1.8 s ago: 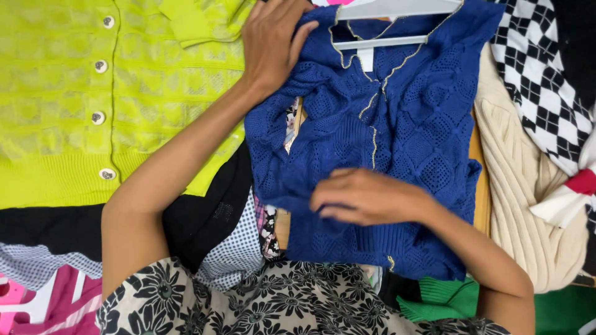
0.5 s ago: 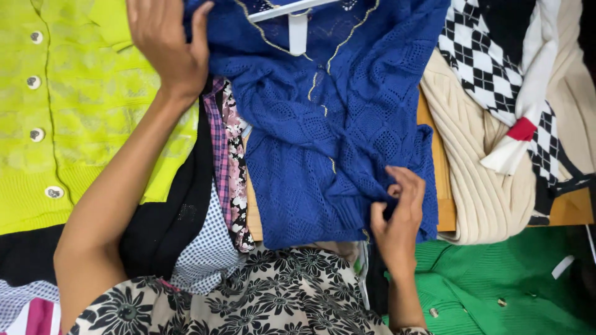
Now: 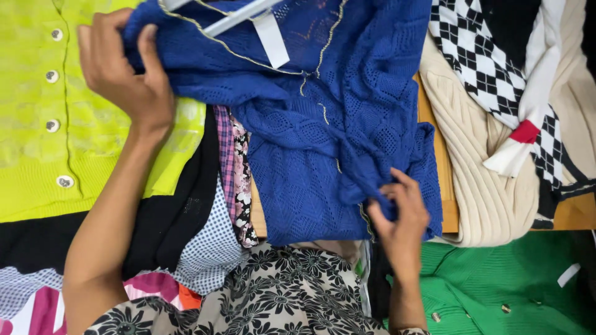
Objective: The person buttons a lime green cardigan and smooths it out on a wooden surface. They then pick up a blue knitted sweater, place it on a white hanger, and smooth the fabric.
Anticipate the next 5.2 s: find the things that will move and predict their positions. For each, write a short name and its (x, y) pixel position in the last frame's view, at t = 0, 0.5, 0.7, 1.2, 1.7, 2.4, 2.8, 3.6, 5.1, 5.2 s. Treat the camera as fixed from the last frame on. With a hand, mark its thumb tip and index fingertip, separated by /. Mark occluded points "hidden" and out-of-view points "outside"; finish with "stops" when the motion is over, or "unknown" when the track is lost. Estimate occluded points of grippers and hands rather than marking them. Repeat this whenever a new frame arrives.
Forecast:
blue knitted cardigan on white hanger: (326, 114) (282, 107) (281, 108) (275, 106) (267, 99) (319, 125) (226, 172) (126, 45) outside outside
left hand: (146, 19)/(140, 26) (35, 33)/(33, 39) (43, 35)/(42, 36) (78, 58)/(73, 56) (87, 77)/(88, 72) (59, 127)/(65, 117) outside outside outside/(18, 13) outside/(21, 23)
right hand: (373, 205)/(379, 195) (368, 205)/(389, 193) (379, 202)/(407, 192) (388, 177)/(382, 162) (315, 238)/(306, 188) (414, 151)/(423, 143) (377, 109)/(385, 95) (274, 9)/outside outside outside

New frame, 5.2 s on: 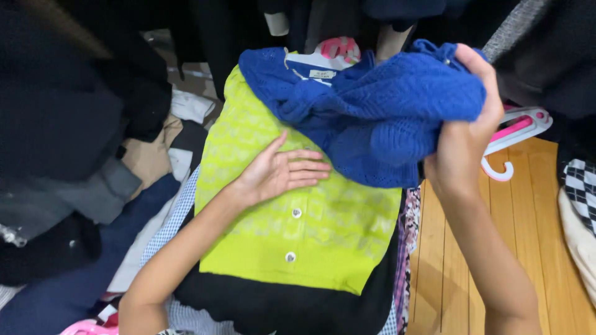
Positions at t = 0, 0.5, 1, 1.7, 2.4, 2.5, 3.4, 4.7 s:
blue knitted cardigan on white hanger: (363, 112) (325, 158) (327, 183) (311, 196) (301, 205) (300, 203) (301, 201) (293, 192)
left hand: (287, 132)/(325, 158) (282, 189)/(288, 188) (259, 196)/(267, 182) (218, 217)/(220, 197) (180, 240)/(181, 234) (179, 239)/(175, 237) (270, 176)/(253, 151) (223, 189)/(246, 172)
right hand: (446, 83)/(457, 52) (312, 314)/(329, 233) (415, 223)/(416, 230) (354, 269)/(340, 261) (432, 229)/(438, 260) (434, 229)/(417, 228) (373, 214)/(373, 211) (351, 259)/(352, 239)

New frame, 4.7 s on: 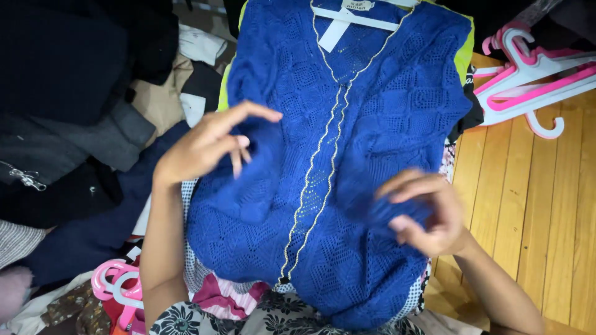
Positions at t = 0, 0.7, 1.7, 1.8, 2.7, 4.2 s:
blue knitted cardigan on white hanger: (331, 144) (330, 144) (331, 132) (330, 134) (330, 142) (332, 153)
left hand: (250, 139)/(274, 121) (253, 79)/(240, 45) (246, 38)/outside (253, 51)/(252, 16) (264, 171)/(226, 130) (237, 177)/(227, 175)
right hand: (393, 221)/(396, 199) (447, 105)/(468, 92) (448, 55)/(465, 13) (438, 60)/(453, 20) (370, 180)/(369, 178) (387, 214)/(403, 164)

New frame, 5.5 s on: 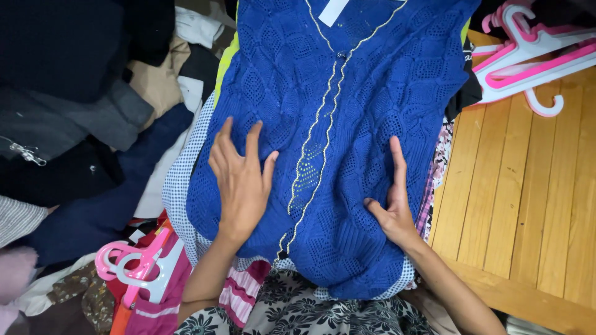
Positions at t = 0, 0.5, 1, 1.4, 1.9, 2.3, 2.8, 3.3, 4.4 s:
blue knitted cardigan on white hanger: (326, 119) (321, 123) (330, 121) (330, 119) (335, 120) (334, 119) (327, 123) (326, 126) (340, 125)
left hand: (274, 154)/(259, 125) (350, 197)/(345, 175) (288, 160)/(296, 148) (247, 155)/(232, 139) (271, 148)/(268, 110) (249, 147)/(243, 108) (244, 172)/(213, 103) (259, 188)/(250, 151) (347, 183)/(337, 143)
right hand: (367, 199)/(399, 138) (376, 203)/(425, 150) (439, 119)/(471, 78) (420, 131)/(455, 102) (327, 152)/(314, 143) (285, 170)/(269, 132) (286, 188)/(273, 161) (318, 215)/(315, 216) (375, 192)/(365, 160)

